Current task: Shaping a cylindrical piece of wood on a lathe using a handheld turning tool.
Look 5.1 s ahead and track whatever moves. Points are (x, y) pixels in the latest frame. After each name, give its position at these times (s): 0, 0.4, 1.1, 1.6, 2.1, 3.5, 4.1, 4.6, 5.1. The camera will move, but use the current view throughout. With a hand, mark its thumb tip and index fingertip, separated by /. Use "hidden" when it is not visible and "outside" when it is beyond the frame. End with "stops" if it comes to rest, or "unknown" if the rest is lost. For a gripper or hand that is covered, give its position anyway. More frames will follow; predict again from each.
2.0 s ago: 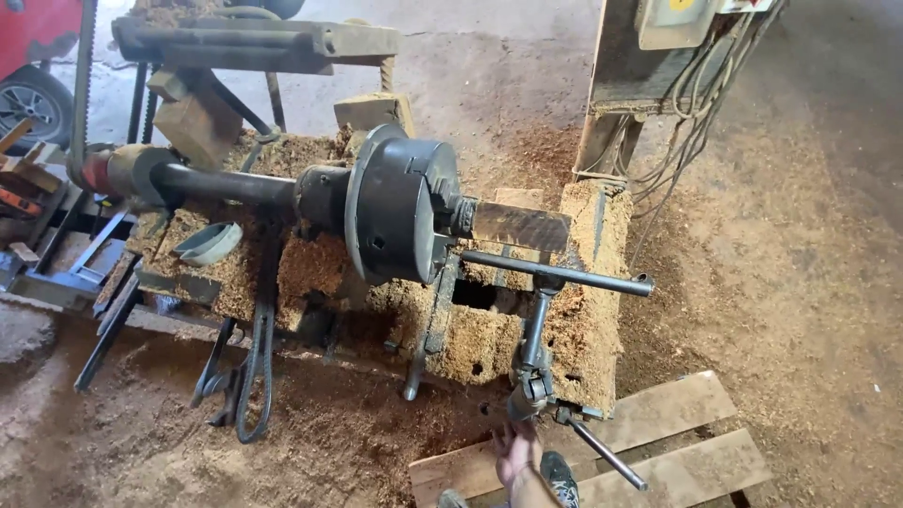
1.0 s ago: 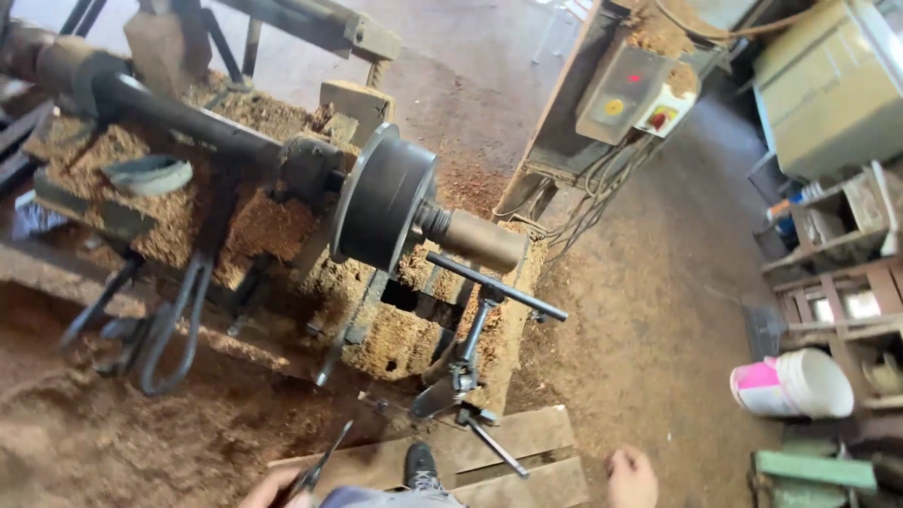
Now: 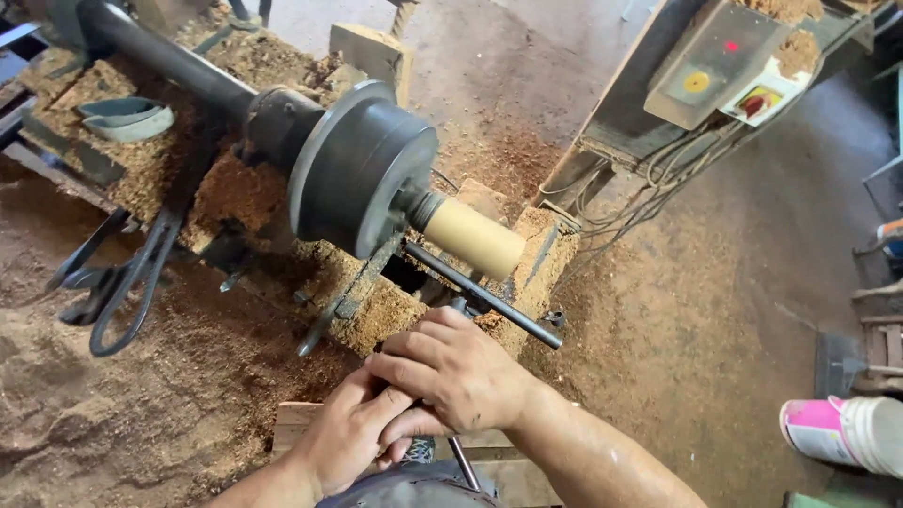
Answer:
metal woodturning chisel: (404, 384) (401, 371) (410, 353) (417, 349) (428, 349) (441, 351) (445, 353) (448, 353) (426, 351)
left hand: (416, 382)/(423, 404) (401, 379)/(393, 335) (404, 348)/(417, 352) (417, 359)/(421, 369) (421, 357)/(420, 366) (430, 356)/(432, 361) (434, 360)/(429, 371) (437, 361)/(429, 374) (417, 365)/(419, 352)
right hand: (393, 441)/(367, 361) (398, 384)/(376, 334) (399, 393)/(379, 317) (409, 371)/(383, 315) (412, 368)/(386, 313) (428, 370)/(403, 314) (434, 373)/(408, 318) (437, 374)/(411, 316) (407, 373)/(386, 316)

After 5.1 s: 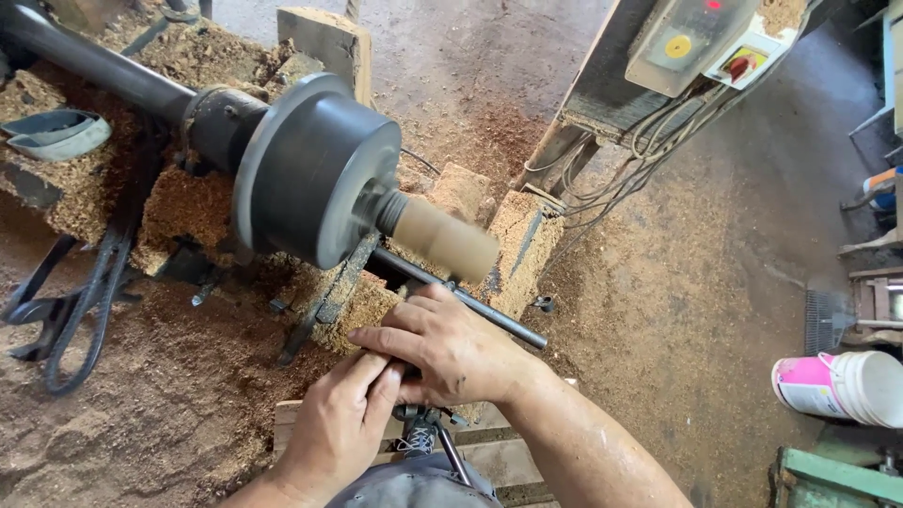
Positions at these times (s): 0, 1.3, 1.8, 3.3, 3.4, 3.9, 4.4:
metal woodturning chisel: (401, 364) (401, 355) (404, 355) (418, 359) (418, 359) (422, 361) (373, 349)
left hand: (395, 378)/(397, 361) (398, 366)/(399, 358) (401, 366)/(403, 353) (410, 372)/(407, 368) (410, 372)/(407, 368) (415, 371)/(415, 363) (368, 362)/(369, 349)
right hand: (377, 396)/(352, 333) (377, 368)/(355, 323) (383, 361)/(359, 325) (392, 372)/(373, 327) (394, 370)/(375, 326) (400, 370)/(380, 328) (344, 363)/(317, 323)

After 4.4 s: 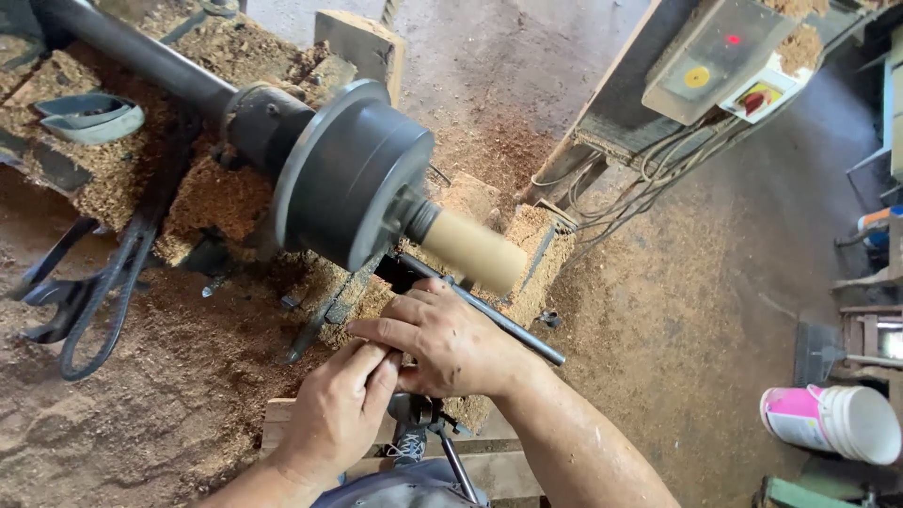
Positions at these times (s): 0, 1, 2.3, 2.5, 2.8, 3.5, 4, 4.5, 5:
metal woodturning chisel: (399, 356) (406, 352) (415, 354) (416, 354) (417, 355) (423, 358) (426, 361) (433, 362) (437, 365)
left hand: (392, 369)/(392, 355) (400, 364)/(401, 345) (408, 367)/(407, 354) (409, 368)/(408, 355) (411, 370)/(411, 352) (414, 371)/(412, 358) (418, 373)/(416, 362) (422, 376)/(421, 367) (427, 378)/(426, 367)
right hand: (374, 368)/(350, 327) (380, 358)/(362, 321) (396, 354)/(374, 323) (396, 354)/(374, 323) (398, 356)/(375, 325) (406, 358)/(381, 326) (409, 362)/(385, 327) (416, 365)/(392, 330) (422, 369)/(396, 331)

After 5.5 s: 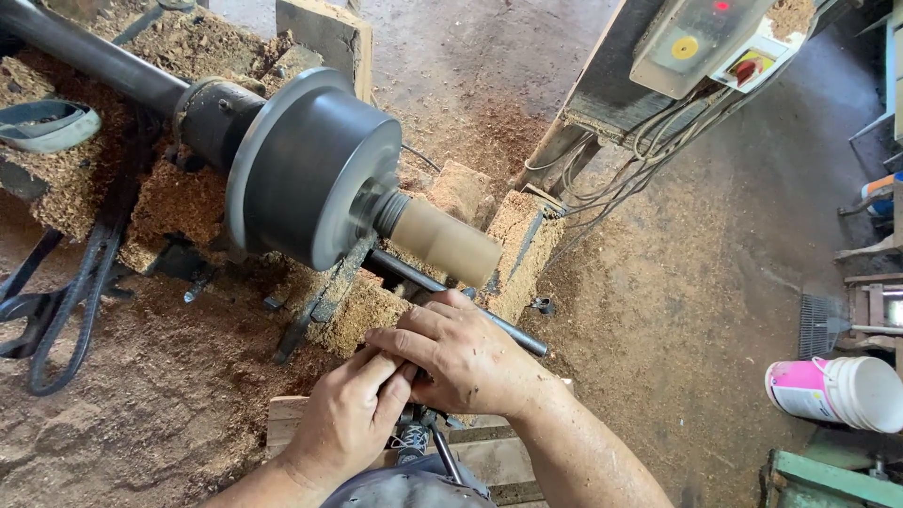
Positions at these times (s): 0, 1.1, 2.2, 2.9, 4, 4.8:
metal woodturning chisel: (413, 365) (381, 362) (371, 348) (377, 349) (384, 352) (392, 356)
left hand: (405, 379)/(406, 365) (377, 374)/(378, 357) (367, 360)/(369, 344) (375, 362)/(374, 349) (380, 363)/(381, 350) (388, 369)/(388, 355)
right hand: (393, 367)/(368, 336) (361, 370)/(331, 338) (340, 355)/(316, 324) (355, 346)/(323, 322) (364, 351)/(333, 326) (371, 355)/(340, 330)

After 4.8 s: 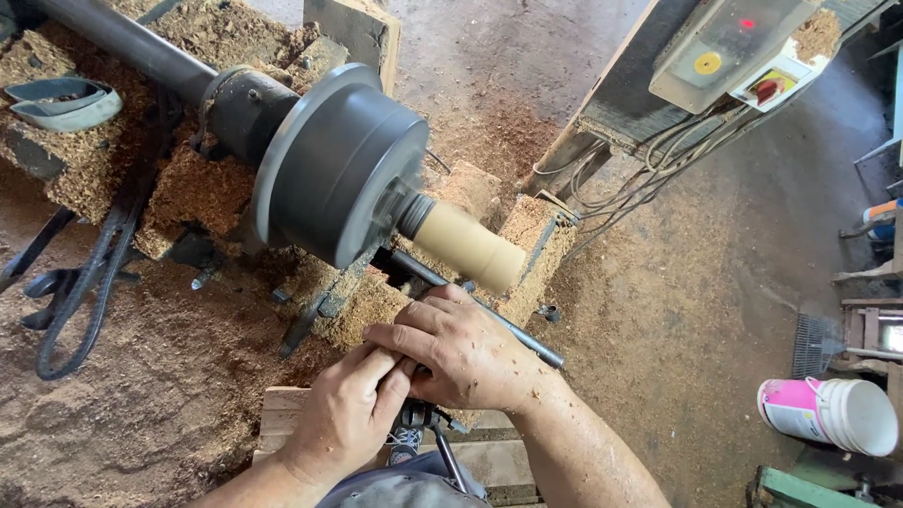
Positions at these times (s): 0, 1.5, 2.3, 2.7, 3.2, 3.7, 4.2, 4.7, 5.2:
metal woodturning chisel: (412, 361) (421, 366) (426, 367) (429, 368) (431, 369) (435, 369) (401, 367) (370, 353) (375, 348)
left hand: (405, 373)/(404, 358) (413, 379)/(411, 366) (415, 379)/(414, 367) (416, 381)/(410, 376) (420, 379)/(417, 369) (423, 380)/(420, 370) (396, 381)/(395, 360) (370, 364)/(371, 341) (375, 362)/(373, 347)
right hand: (393, 360)/(364, 333) (406, 366)/(378, 336) (409, 367)/(386, 334) (413, 371)/(389, 335) (415, 374)/(390, 336) (416, 377)/(395, 335) (382, 372)/(357, 339) (340, 362)/(315, 328) (347, 353)/(324, 323)

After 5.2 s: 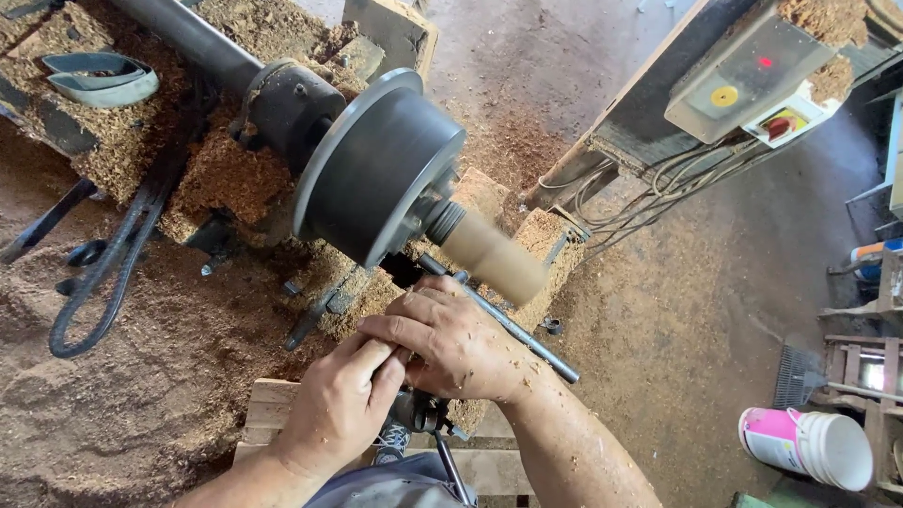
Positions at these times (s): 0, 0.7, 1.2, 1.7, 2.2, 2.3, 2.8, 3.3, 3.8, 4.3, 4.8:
metal woodturning chisel: (405, 351) (406, 352) (400, 351) (402, 351) (408, 351) (409, 351) (415, 355) (421, 360) (429, 365) (436, 369) (440, 371)
left hand: (400, 365)/(398, 349) (403, 362)/(400, 350) (397, 362)/(395, 347) (397, 360)/(396, 343) (404, 361)/(397, 359) (403, 361)/(397, 356) (409, 364)/(406, 355) (415, 369)/(411, 354) (423, 376)/(417, 365) (428, 379)/(423, 371) (431, 381)/(424, 373)
right hand: (381, 354)/(361, 323) (382, 354)/(365, 324) (373, 357)/(354, 322) (374, 357)/(356, 323) (386, 350)/(363, 322) (387, 354)/(364, 323) (392, 357)/(372, 326) (399, 358)/(381, 331) (413, 368)/(389, 335) (419, 371)/(397, 340) (422, 372)/(400, 341)

